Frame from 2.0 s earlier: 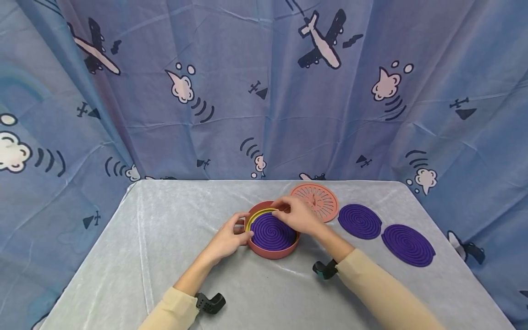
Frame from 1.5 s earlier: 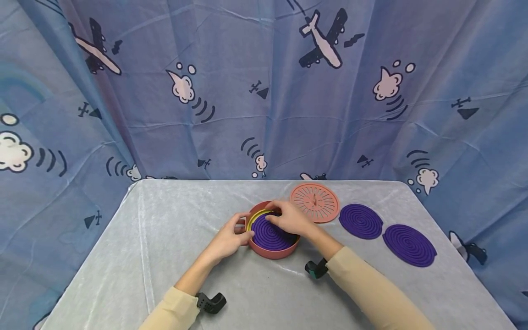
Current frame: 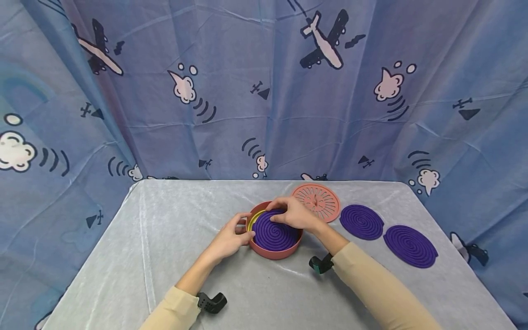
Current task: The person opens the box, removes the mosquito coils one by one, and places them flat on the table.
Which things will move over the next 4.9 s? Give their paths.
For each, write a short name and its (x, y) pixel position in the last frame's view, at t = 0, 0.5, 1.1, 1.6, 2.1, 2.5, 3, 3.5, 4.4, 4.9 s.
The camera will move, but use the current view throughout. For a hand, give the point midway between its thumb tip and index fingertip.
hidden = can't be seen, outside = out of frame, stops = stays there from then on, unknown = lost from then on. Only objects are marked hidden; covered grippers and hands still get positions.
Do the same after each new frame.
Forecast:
purple spiral mosquito coil: (276, 230) (275, 227) (291, 220) (311, 226) (333, 238) (347, 245) (360, 253) (367, 258) (369, 262) (369, 262)
right hand: (277, 214) (280, 207) (296, 199) (317, 204) (340, 216) (353, 223) (365, 231) (373, 237) (370, 233) (347, 223)

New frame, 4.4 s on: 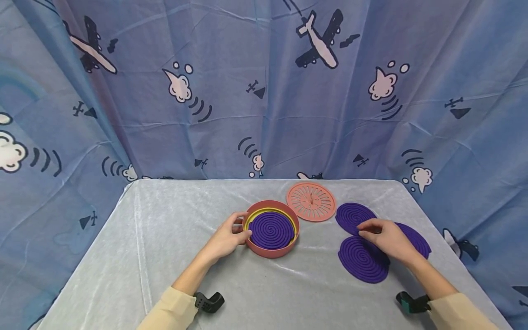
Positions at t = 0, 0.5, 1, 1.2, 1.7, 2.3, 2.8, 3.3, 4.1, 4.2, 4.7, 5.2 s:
left hand: (259, 222) (260, 222) (259, 223) (259, 222) (259, 223) (260, 222) (260, 222) (259, 222) (271, 205) (274, 204) (284, 204) (286, 209)
right hand: (365, 231) (343, 221) (321, 217) (313, 218) (303, 218) stops

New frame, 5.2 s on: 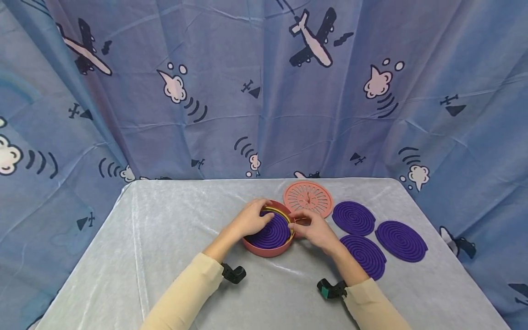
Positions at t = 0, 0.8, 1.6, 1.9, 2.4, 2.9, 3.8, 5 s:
purple spiral mosquito coil: (267, 230) (267, 228) (267, 228) (265, 222) (253, 214) (226, 207) (174, 211) (169, 218)
left hand: (282, 209) (281, 210) (283, 210) (280, 204) (269, 195) (240, 188) (181, 194) (177, 198)

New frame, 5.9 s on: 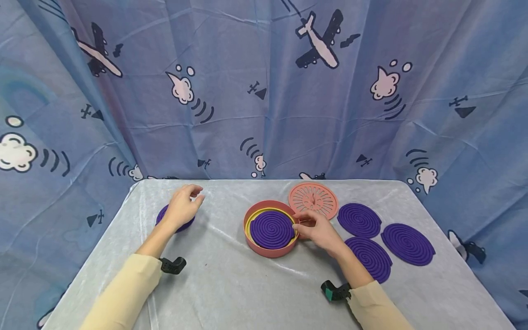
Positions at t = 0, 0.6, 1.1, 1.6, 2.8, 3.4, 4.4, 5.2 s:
purple spiral mosquito coil: (272, 230) (272, 230) (272, 230) (272, 230) (272, 230) (271, 228) (271, 226) (253, 207)
left hand: (212, 192) (238, 192) (259, 196) (278, 202) (288, 212) (288, 213) (288, 209) (270, 189)

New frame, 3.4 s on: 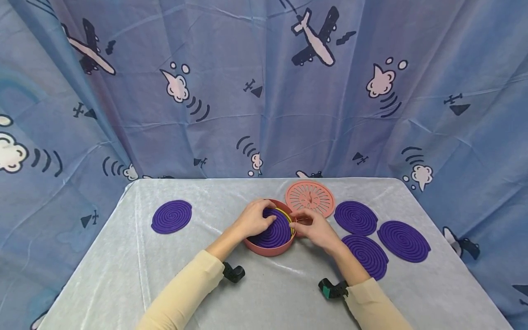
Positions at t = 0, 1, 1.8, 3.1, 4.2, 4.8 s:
purple spiral mosquito coil: (268, 227) (267, 225) (250, 206) (214, 213) stops
left hand: (285, 212) (285, 208) (266, 188) (226, 195) (227, 198) (248, 198)

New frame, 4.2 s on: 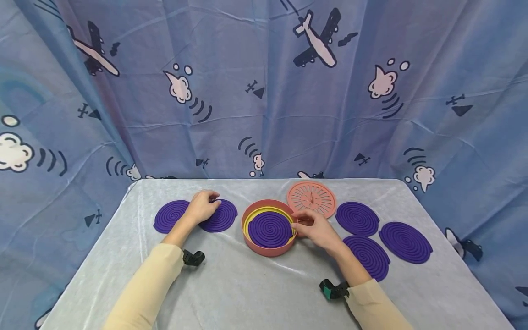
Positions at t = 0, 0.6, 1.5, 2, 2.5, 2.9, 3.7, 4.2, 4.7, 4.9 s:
left hand: (229, 198) (249, 198) (283, 211) (285, 214) (284, 216) (286, 217) (288, 216) stops

